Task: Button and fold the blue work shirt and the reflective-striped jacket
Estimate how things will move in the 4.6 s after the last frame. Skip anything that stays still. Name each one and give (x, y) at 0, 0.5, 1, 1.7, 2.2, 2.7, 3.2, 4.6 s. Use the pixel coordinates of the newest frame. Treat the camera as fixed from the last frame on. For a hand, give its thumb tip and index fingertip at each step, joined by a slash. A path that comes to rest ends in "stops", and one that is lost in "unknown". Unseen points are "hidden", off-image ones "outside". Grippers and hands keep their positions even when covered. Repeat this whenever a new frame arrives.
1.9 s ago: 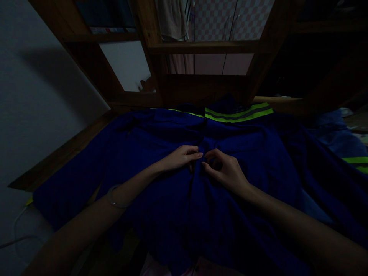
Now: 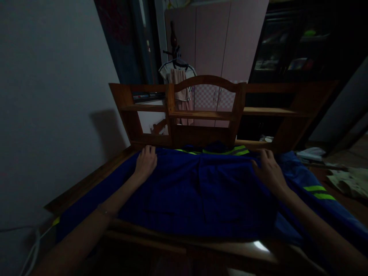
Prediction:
left hand: (160, 155)/(158, 150) (204, 174)/(198, 180) (202, 173)/(200, 178) (202, 172)/(200, 176) (195, 178)/(195, 177) (196, 179)/(196, 178) (198, 179)/(200, 177) (203, 178)/(202, 174)
right hand: (253, 161)/(254, 151) (212, 181)/(208, 181) (209, 182)/(204, 180) (208, 183)/(202, 179) (208, 182)/(205, 173) (207, 178)/(203, 172) (207, 177)/(202, 175) (207, 177)/(207, 178)

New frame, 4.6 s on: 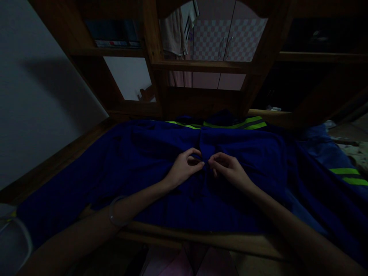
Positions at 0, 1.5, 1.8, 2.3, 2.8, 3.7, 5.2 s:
left hand: (205, 164)/(203, 157) (203, 165)/(205, 161) (204, 165)/(204, 161) (205, 164)/(204, 161) (204, 162)/(203, 159) (199, 157)/(197, 153) (209, 166)/(212, 159)
right hand: (211, 162)/(210, 163) (210, 168)/(211, 165) (211, 164)/(211, 165) (213, 163)/(210, 164) (212, 163)/(212, 163) (218, 185)/(211, 175) (213, 176)/(212, 167)

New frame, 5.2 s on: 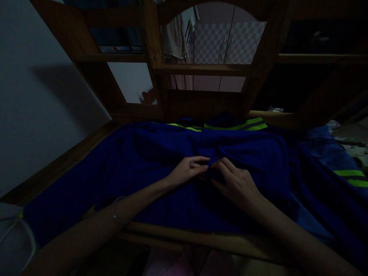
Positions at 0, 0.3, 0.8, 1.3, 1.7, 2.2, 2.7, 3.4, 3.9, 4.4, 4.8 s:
left hand: (209, 168)/(213, 161) (209, 170)/(213, 161) (209, 173)/(214, 161) (209, 173)/(216, 156) (209, 170)/(209, 167) (209, 180)/(207, 178) (208, 177)/(207, 177) (209, 174)/(207, 171) (211, 168)/(210, 166) (209, 172)/(207, 166) (209, 174)/(208, 166)
right hand: (214, 178)/(212, 169) (217, 178)/(212, 171) (218, 175)/(213, 171) (213, 177)/(212, 176) (219, 165)/(215, 166) (218, 165)/(216, 167) (216, 167)/(217, 180) (215, 173)/(214, 171) (215, 174)/(214, 171) (213, 173)/(212, 172) (214, 169)/(213, 172)

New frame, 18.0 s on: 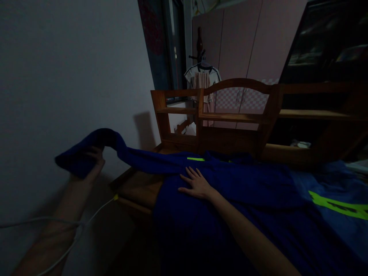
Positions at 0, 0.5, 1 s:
dark blue work shirt with neon stripes: (224, 211) (226, 216) (233, 217)
left hand: (92, 148)/(115, 145) (167, 121)/(173, 118) (246, 164)/(231, 156)
right hand: (182, 188)/(182, 175) (210, 134)/(193, 142) (247, 163)/(242, 158)

